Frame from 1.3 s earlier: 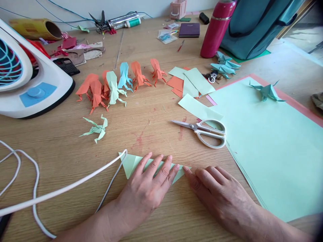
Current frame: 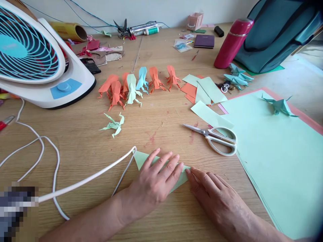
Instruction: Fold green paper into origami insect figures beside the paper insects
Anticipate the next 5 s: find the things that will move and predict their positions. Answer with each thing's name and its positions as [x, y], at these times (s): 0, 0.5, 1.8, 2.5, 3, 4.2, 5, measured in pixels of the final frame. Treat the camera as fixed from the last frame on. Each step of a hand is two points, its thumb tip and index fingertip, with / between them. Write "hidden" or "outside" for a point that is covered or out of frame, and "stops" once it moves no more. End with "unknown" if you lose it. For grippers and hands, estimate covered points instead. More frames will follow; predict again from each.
light green folded paper triangle: [161, 168] [163, 177] [162, 177] [164, 177] [163, 178] [165, 170] [161, 169]
left hand: [174, 177]/[183, 164] [154, 159]/[159, 149] [149, 161]/[153, 157] [150, 158]/[153, 161] [152, 159]/[154, 163] [165, 180]/[172, 172] [170, 193]/[178, 174]
right hand: [202, 192]/[185, 174] [204, 191]/[186, 175] [206, 193]/[187, 179] [201, 190]/[184, 180] [195, 191]/[182, 173] [192, 187]/[179, 177] [191, 188]/[182, 182]

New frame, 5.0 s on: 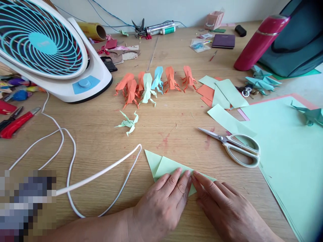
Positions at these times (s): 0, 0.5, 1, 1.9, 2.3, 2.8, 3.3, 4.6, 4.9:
light green folded paper triangle: [174, 172] [175, 173] [176, 182] [174, 180] [175, 180] [174, 181] [176, 181] [176, 176] [177, 176]
left hand: [184, 200]/[192, 181] [183, 196]/[192, 179] [169, 178]/[169, 162] [157, 168]/[161, 164] [157, 169]/[160, 168] [160, 169]/[166, 170] [166, 179]/[170, 169] [180, 202]/[184, 172] [184, 205]/[184, 172]
right hand: [208, 198]/[196, 190] [206, 197]/[193, 185] [202, 196]/[190, 179] [203, 196]/[190, 180] [203, 197]/[189, 179] [203, 196]/[190, 182] [204, 196]/[189, 183] [198, 195]/[189, 179] [198, 195]/[188, 179]

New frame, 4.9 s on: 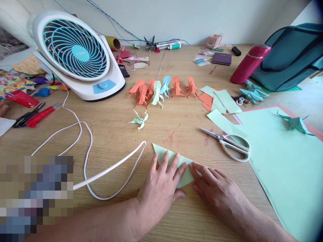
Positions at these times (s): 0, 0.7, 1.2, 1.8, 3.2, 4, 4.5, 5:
light green folded paper triangle: [180, 166] [180, 166] [180, 165] [179, 165] [178, 167] [185, 159] [184, 174] [181, 173]
left hand: [185, 192]/[186, 163] [187, 193]/[185, 164] [189, 199]/[185, 164] [189, 196]/[184, 166] [184, 193]/[167, 169] [181, 178]/[179, 149] [182, 169]/[181, 167] [177, 158]/[172, 167]
right hand: [198, 180]/[190, 168] [197, 183]/[190, 169] [196, 186]/[189, 169] [197, 185]/[190, 169] [197, 184]/[190, 169] [194, 164]/[199, 171] [186, 163]/[190, 168] [184, 160]/[195, 169]

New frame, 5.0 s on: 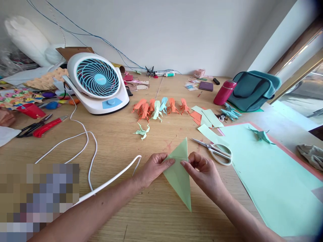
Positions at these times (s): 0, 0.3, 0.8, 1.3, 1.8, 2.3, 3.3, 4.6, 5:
light green folded paper triangle: [180, 172] [178, 164] [193, 178] [190, 174] [180, 158] [175, 160] [177, 175] [182, 159] [189, 156]
left hand: [177, 159]/[172, 168] [172, 155]/[171, 164] [181, 183]/[192, 186] [178, 178]/[184, 181] [171, 155]/[168, 161] [171, 150]/[166, 156] [181, 179]/[182, 172] [186, 157]/[185, 155] [184, 156]/[184, 152]
right hand: [182, 161]/[191, 169] [180, 166]/[186, 170] [196, 159]/[194, 162] [197, 158]/[194, 160] [183, 166]/[190, 174] [176, 182]/[189, 187] [174, 182]/[185, 187] [186, 167]/[185, 172] [203, 158]/[205, 162]

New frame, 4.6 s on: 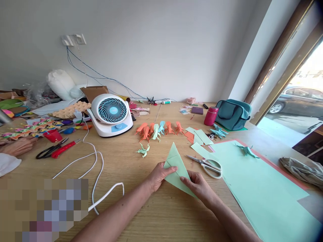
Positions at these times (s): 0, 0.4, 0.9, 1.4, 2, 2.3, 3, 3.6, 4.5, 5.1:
light green folded paper triangle: [177, 171] [183, 169] [183, 167] [185, 168] [187, 167] [187, 167] [187, 166] [185, 165] [170, 180] [181, 177]
left hand: [179, 168]/[179, 168] [178, 168]/[179, 166] [177, 167]/[178, 164] [180, 171]/[178, 170] [179, 170]/[175, 172] [180, 169]/[174, 173] [179, 167]/[174, 170] [174, 164]/[172, 166] stops
right hand: [179, 177]/[181, 184] [194, 169]/[197, 174] [190, 171]/[187, 171] [191, 169]/[190, 160] [192, 168]/[192, 157] [193, 168]/[193, 156] [194, 167]/[190, 162] [188, 172]/[185, 164] [182, 184]/[177, 175] [184, 174]/[181, 168]

